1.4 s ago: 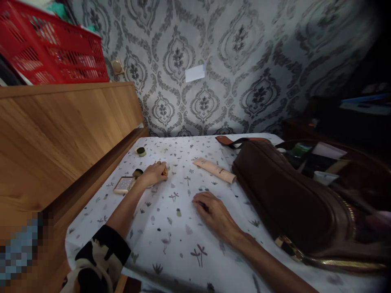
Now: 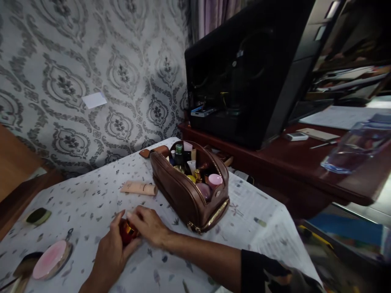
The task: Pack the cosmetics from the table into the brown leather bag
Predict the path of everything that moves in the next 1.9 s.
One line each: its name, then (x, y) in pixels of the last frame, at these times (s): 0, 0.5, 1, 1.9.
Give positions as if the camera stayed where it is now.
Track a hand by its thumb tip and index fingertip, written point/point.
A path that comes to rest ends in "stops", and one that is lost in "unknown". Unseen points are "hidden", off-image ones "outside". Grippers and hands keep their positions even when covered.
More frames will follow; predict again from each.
small red and gold cosmetic jar: (127, 230) (129, 229) (160, 189) (193, 172)
right hand: (125, 214)/(134, 222) (122, 238)/(129, 229) (157, 205)/(152, 173) (195, 179)/(195, 178)

